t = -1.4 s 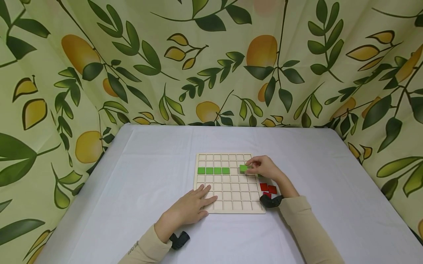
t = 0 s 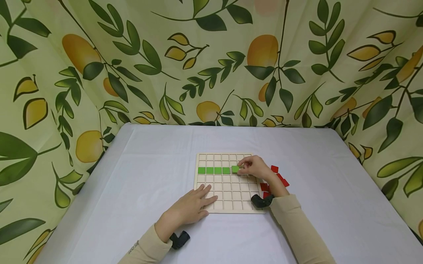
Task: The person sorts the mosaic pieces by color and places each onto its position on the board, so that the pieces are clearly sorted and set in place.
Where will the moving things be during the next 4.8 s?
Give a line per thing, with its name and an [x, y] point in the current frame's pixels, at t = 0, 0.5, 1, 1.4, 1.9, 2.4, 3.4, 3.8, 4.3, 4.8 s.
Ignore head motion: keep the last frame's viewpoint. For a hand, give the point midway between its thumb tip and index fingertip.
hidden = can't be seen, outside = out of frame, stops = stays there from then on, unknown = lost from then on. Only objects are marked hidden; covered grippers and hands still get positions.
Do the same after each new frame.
right hand: [240, 171] [239, 172] [239, 172] [239, 171] [239, 172] [242, 172] [257, 174] [263, 174] stops

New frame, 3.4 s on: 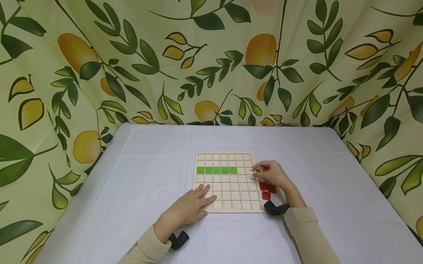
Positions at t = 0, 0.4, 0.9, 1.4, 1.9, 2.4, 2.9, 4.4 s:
right hand: [256, 174] [262, 174] [264, 173] [265, 173] [265, 174] [265, 174] [266, 172] [256, 170]

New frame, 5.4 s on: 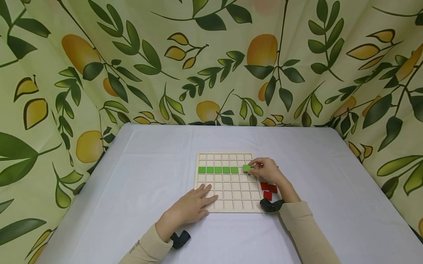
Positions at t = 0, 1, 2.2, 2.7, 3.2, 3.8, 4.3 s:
right hand: [252, 170] [248, 171] [248, 172] [251, 173] [258, 173] [268, 169] [274, 168]

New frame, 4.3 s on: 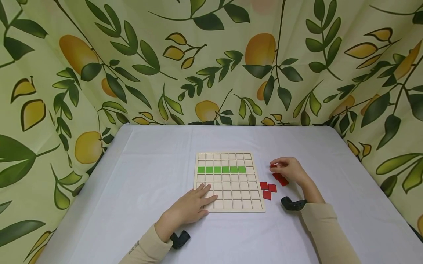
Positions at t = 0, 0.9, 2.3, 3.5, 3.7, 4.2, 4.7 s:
red square tile: [274, 166] [273, 167] [274, 165] [268, 167] [266, 167] [262, 168] [256, 170]
right hand: [273, 167] [277, 168] [279, 167] [272, 168] [270, 168] [266, 170] [261, 172]

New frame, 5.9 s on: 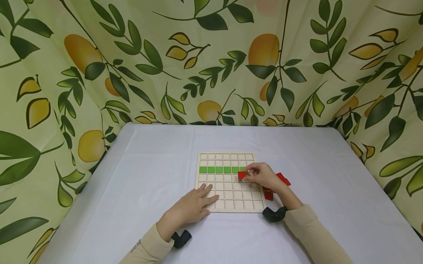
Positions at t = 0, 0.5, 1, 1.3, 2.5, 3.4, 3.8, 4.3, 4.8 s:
red square tile: [242, 175] [236, 176] [230, 176] [226, 177] [210, 177] [205, 176] stops
right hand: [246, 178] [239, 179] [233, 179] [229, 179] [212, 179] [206, 178] stops

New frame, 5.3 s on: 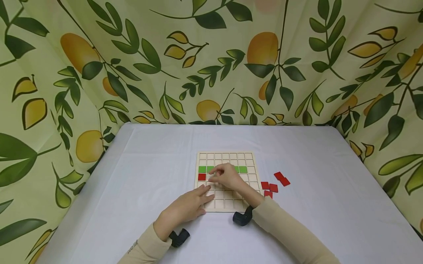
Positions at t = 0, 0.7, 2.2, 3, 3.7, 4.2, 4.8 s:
right hand: [210, 179] [221, 180] [253, 177] [268, 183] [276, 187] [278, 190] [278, 191]

